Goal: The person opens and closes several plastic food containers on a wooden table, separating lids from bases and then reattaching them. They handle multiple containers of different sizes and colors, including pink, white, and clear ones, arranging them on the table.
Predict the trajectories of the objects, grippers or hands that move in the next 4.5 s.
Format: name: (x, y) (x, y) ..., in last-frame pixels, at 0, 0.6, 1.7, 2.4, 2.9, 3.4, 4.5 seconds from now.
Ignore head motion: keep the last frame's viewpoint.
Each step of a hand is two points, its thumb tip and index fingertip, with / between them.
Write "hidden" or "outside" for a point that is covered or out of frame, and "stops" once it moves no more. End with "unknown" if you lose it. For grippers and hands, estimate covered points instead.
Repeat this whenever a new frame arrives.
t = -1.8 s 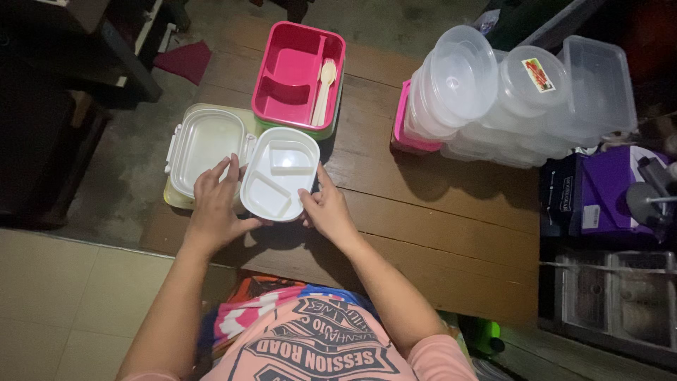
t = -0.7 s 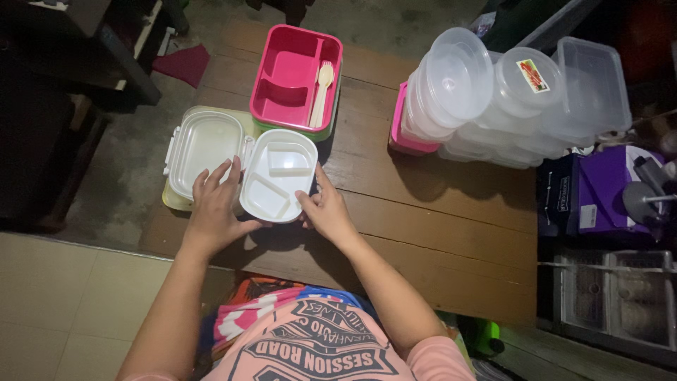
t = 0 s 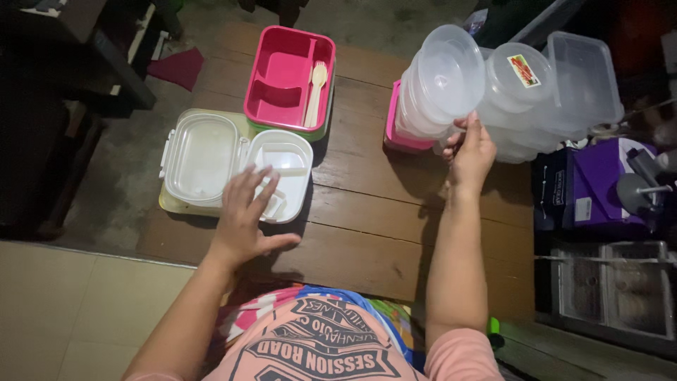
pink and green lunch box stack: (290, 81) (290, 81) (290, 81) (277, 65) (268, 58) (266, 59) (259, 59)
left hand: (297, 240)/(275, 177) (133, 177)/(133, 180) (154, 191)/(156, 186) (145, 198)/(152, 187) (144, 195)/(147, 185) (137, 174)/(133, 162) (264, 142)/(256, 120)
right hand: (476, 114)/(457, 124) (358, 157)/(353, 154) (324, 137)/(325, 123) (320, 121)/(318, 106) (312, 111)/(309, 96) (305, 101)/(309, 87) (297, 100)/(301, 86)

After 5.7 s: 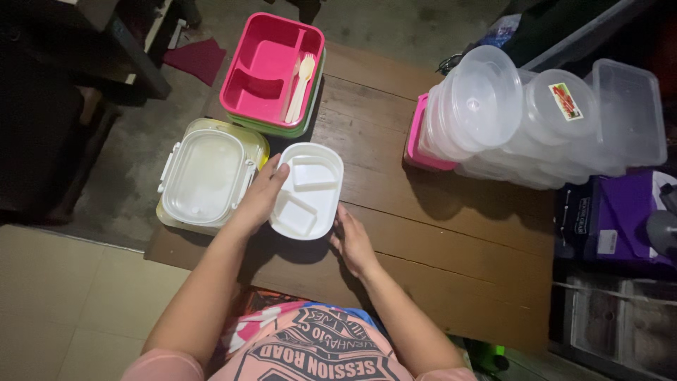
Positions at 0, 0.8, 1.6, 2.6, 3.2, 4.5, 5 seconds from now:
white divided lunch box stack: (307, 192) (344, 158) (346, 123) (348, 107) stops
clear oval lid: (487, 96) (487, 96) (487, 96) (487, 96) (488, 100) (357, 162) (338, 200)
left hand: (285, 165)/(280, 156) (301, 163)/(309, 159) (293, 152)/(305, 156) (318, 177)/(312, 159) (326, 195)/(324, 184) (346, 195)/(348, 190) (326, 219)/(329, 215)
right hand: (343, 209)/(328, 201) (386, 176)/(369, 171) (379, 149)/(376, 141) (429, 167)/(437, 164) (479, 154)/(488, 143) (420, 201)/(420, 185) (468, 144)/(473, 134)

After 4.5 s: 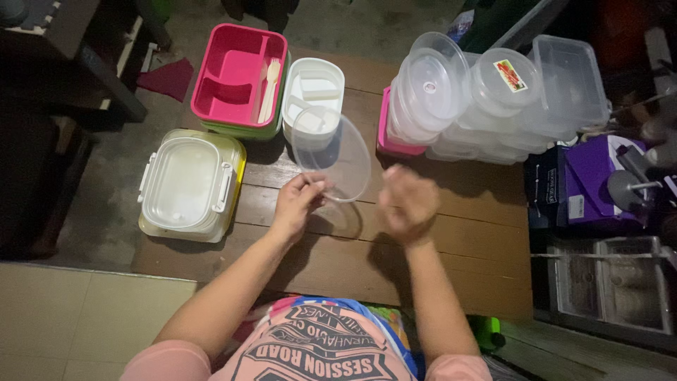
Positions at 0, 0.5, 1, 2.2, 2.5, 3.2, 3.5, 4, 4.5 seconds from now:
clear oval lid: (330, 153) (317, 193) (312, 190) (333, 222) (351, 207) (405, 199) (397, 198) (370, 188) (388, 200)
clear oval container: (438, 79) (435, 78) (386, 133) (349, 195) (349, 195) (346, 202) (314, 199) (287, 191) (323, 184)
left hand: (321, 184)/(323, 180) (306, 211)/(309, 208) (301, 210)/(303, 206) (327, 227)/(325, 215) (345, 234)/(343, 220) (325, 206)/(318, 185) (291, 197)/(287, 179) (298, 210)/(286, 191) (333, 217)/(331, 211)
right hand: (388, 179)/(385, 163) (426, 120)/(428, 109) (382, 194)/(381, 181) (329, 255)/(333, 225) (377, 233)/(379, 217) (413, 224)/(423, 219) (407, 222)/(417, 216) (383, 211)/(391, 203) (399, 223)/(408, 218)

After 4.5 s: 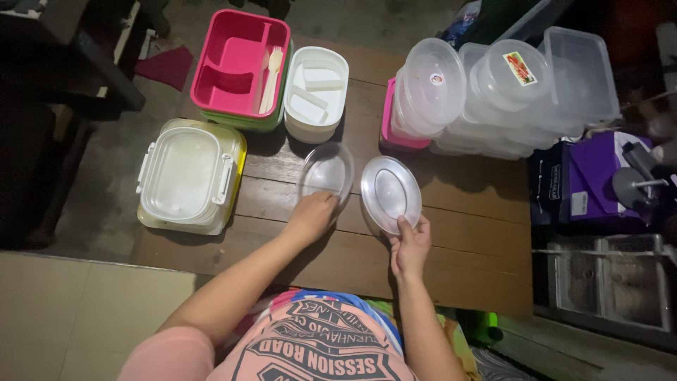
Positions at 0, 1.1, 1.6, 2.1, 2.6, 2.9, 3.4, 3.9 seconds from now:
clear oval lid: (391, 195) (391, 203) (308, 213) (274, 188) (269, 183) stops
clear oval container: (326, 178) (360, 140) stops
clear oval lid with sticker: (436, 81) (436, 81) (436, 81) (436, 81) (436, 81) (432, 78) (433, 94) (356, 182)
clear oval container: (433, 89) (433, 89) (433, 89) (433, 89) (433, 89) (430, 85) (430, 99) (354, 186)
left hand: (335, 211)/(333, 205) (349, 179)/(360, 166) (284, 192)/(283, 171) (307, 208)/(297, 177) (299, 208)/(294, 176) (321, 230)/(319, 207) (323, 233)/(322, 213) (324, 234)/(320, 211)
right hand: (401, 218)/(411, 213) (401, 227)/(409, 221) (331, 225)/(332, 223) (314, 208)/(315, 212) (423, 134)/(430, 119) (427, 125)/(432, 119) (424, 149)/(431, 144) (363, 229)/(369, 223)

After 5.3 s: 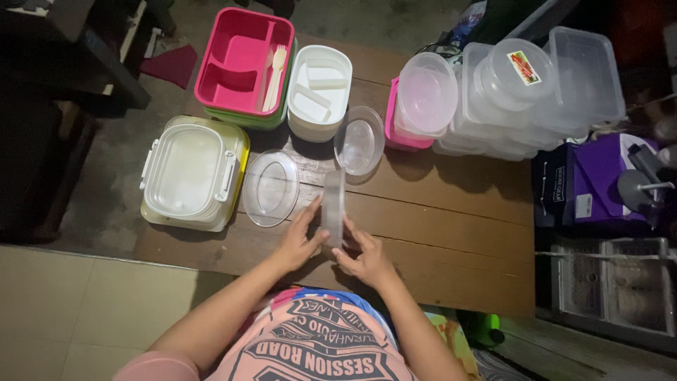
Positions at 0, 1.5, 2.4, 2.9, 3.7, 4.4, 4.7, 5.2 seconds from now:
left hand: (330, 233)/(320, 193) (325, 222)/(309, 192) (339, 234)/(325, 197) (335, 228)/(323, 196) (332, 242)/(321, 197) (338, 241)/(320, 196) (333, 235)/(315, 193) (293, 193)/(337, 205)
right hand: (335, 252)/(344, 213) (343, 259)/(341, 230) (348, 237)/(346, 224) (347, 229)/(346, 210) (333, 224)/(340, 208) (327, 228)/(329, 212) (322, 237)/(330, 216) (330, 242)/(328, 223)

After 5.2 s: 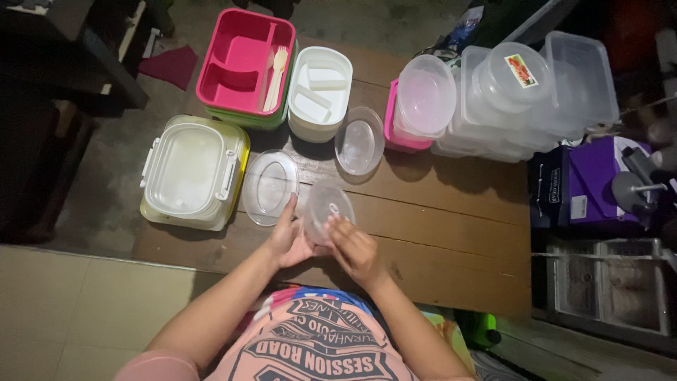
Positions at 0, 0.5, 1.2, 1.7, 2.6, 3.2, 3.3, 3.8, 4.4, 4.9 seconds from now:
clear oval container: (360, 142) (360, 142) (360, 142) (360, 142) (360, 142) (360, 142) (360, 142) (360, 142) (360, 142) (359, 177)
clear oval lid with sticker: (331, 213) (333, 212) (334, 213) (336, 216) (283, 178) (269, 188) stops
clear oval container: (326, 218) (328, 218) (329, 217) (327, 220) (296, 202) (333, 212) (333, 213) (327, 194) (370, 156) (362, 171)
left hand: (292, 194)/(336, 205) (304, 197)/(338, 203) (307, 196)/(340, 200) (309, 200)/(337, 208) (249, 194)/(296, 165) (307, 199)/(331, 201) (306, 200)/(328, 202) (301, 188)/(311, 189) (334, 169)/(344, 159) (345, 221)/(343, 204)
right hand: (329, 242)/(328, 223) (323, 247)/(323, 225) (322, 252)/(329, 225) (328, 256)/(332, 227) (329, 227)/(327, 220) (302, 232)/(303, 211) (312, 221)/(305, 208) (348, 212)/(334, 213) (379, 185)/(397, 166) (374, 199)/(392, 178)

